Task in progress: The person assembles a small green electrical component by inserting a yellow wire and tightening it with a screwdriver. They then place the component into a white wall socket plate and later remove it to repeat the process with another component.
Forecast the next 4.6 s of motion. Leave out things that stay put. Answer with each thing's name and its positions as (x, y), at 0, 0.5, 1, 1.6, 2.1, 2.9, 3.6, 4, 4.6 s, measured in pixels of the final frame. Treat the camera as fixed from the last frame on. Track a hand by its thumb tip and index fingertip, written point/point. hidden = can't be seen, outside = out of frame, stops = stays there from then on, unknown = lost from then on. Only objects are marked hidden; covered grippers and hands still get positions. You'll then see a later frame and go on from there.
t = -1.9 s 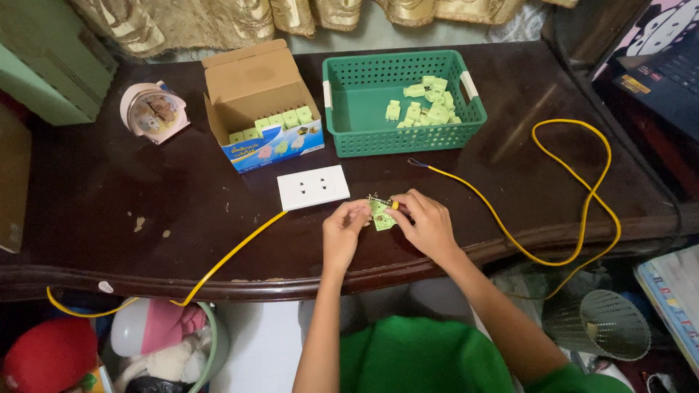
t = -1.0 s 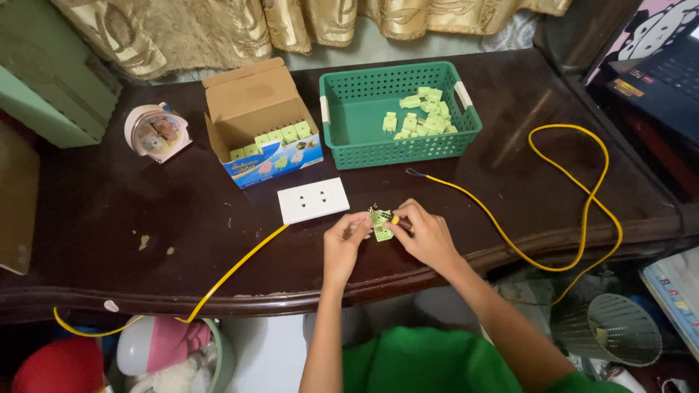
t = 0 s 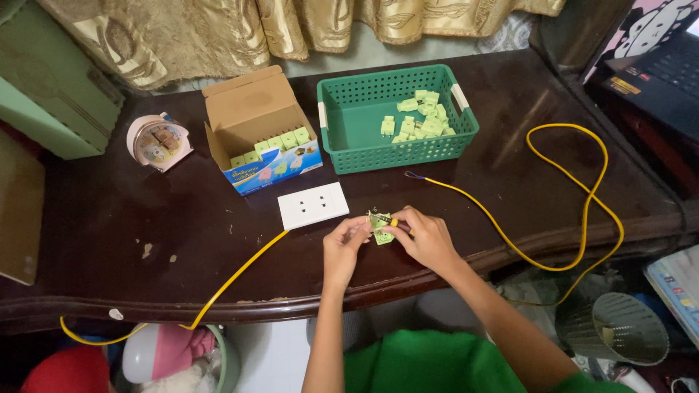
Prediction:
red and yellow screwdriver: (399, 224) (404, 223) (416, 211) (426, 215) (435, 219) stops
light green electrical plug: (381, 228) (381, 228) (383, 228) (383, 227) (386, 234) (379, 240) (395, 223) (397, 213) (393, 214)
left hand: (369, 227)/(369, 218) (367, 225)/(367, 215) (374, 243)/(380, 241) (382, 247)/(381, 241) (380, 249)/(377, 248) (355, 231)/(352, 219) (381, 223)/(377, 218) (383, 226)/(376, 219) (373, 222)/(369, 228)
right hand: (387, 229)/(394, 219) (389, 225)/(398, 216) (400, 211)/(413, 208) (388, 216)/(391, 204) (387, 237)/(388, 227) (382, 247)/(381, 244) (397, 229)/(400, 216) (396, 220)/(398, 208) (395, 218)/(395, 208)

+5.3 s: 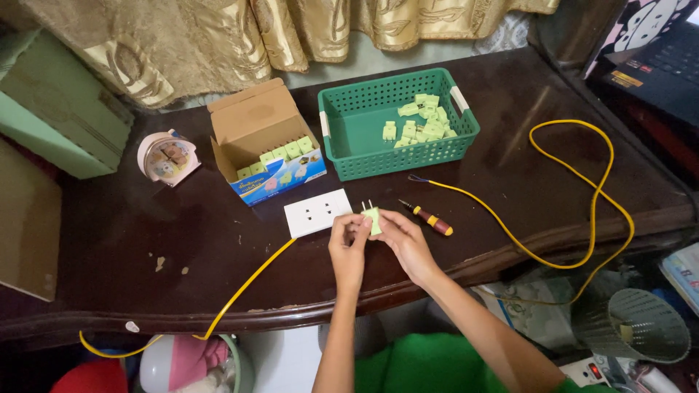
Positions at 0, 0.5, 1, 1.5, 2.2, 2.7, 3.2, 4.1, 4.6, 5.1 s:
red and yellow screwdriver: (429, 218) (429, 218) (429, 218) (429, 218) (427, 215) (388, 230) (387, 223) (388, 222) (390, 225) (391, 229)
light green electrical plug: (371, 221) (358, 210) (350, 211) (360, 215) (349, 214) (354, 214) (360, 213) (362, 214) stops
left hand: (370, 219)/(363, 216) (359, 217)/(357, 209) (350, 218)/(348, 211) (356, 220)/(358, 213) (345, 219)/(351, 211) (351, 220)/(354, 211) (358, 223)/(358, 212) (361, 224)/(358, 214) stops
right hand: (380, 218)/(373, 209) (363, 239)/(363, 206) (386, 221)/(391, 218) (368, 215)/(373, 214) (423, 223)/(424, 209) (377, 234)/(384, 225) (375, 229)/(386, 217) (384, 225)/(387, 223) (383, 235)/(391, 222) (383, 241)/(391, 220)

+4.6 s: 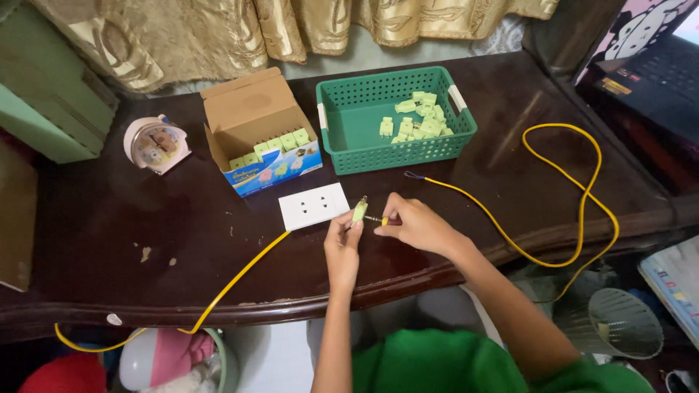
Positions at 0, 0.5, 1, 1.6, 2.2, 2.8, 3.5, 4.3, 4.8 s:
red and yellow screwdriver: (390, 222) (392, 224) (386, 227) (393, 235) (388, 235) (381, 231) (383, 233) (382, 232) (392, 243)
right hand: (379, 231)/(387, 218) (379, 238)/(387, 217) (376, 218)/(389, 233) (376, 215)/(377, 241) (376, 214)/(376, 240) (377, 222)/(382, 238) (379, 226)/(385, 243) (379, 227)/(384, 246) (383, 228)/(381, 249)

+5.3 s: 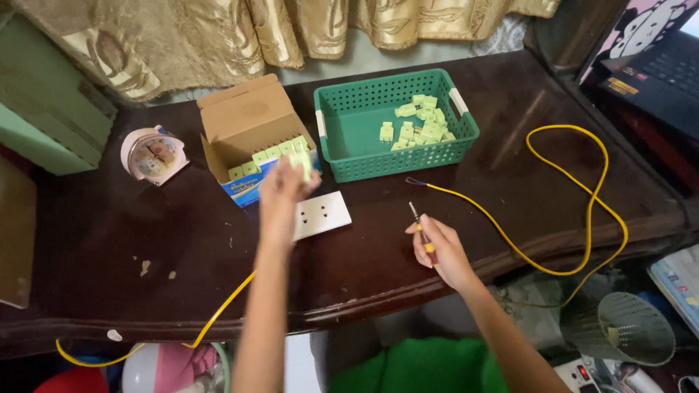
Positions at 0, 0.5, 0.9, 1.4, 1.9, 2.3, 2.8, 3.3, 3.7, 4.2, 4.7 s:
red and yellow screwdriver: (425, 236) (418, 237) (421, 237) (420, 237) (417, 234) (417, 233) (421, 243) (416, 232) (405, 222) (394, 223) (379, 225)
light green electrical plug: (387, 132) (387, 132) (387, 132) (387, 132) (390, 126) (379, 123) (388, 208) (379, 251) stops
left hand: (299, 166)/(298, 156) (270, 162)/(277, 160) (283, 171)/(281, 166) (288, 134)/(279, 129) (399, 139)/(392, 127) (377, 145)/(378, 121) (391, 218)/(389, 191) (388, 261)/(383, 238) (391, 257)/(381, 238) stops
right hand: (424, 215)/(407, 228) (419, 227)/(406, 238) (421, 228)/(408, 238) (420, 228)/(407, 238) (416, 226)/(406, 238) (415, 226)/(406, 238) (422, 233)/(407, 228) (418, 226)/(424, 210) (404, 217)/(410, 201) (390, 221)/(398, 205) (378, 219)/(368, 204)

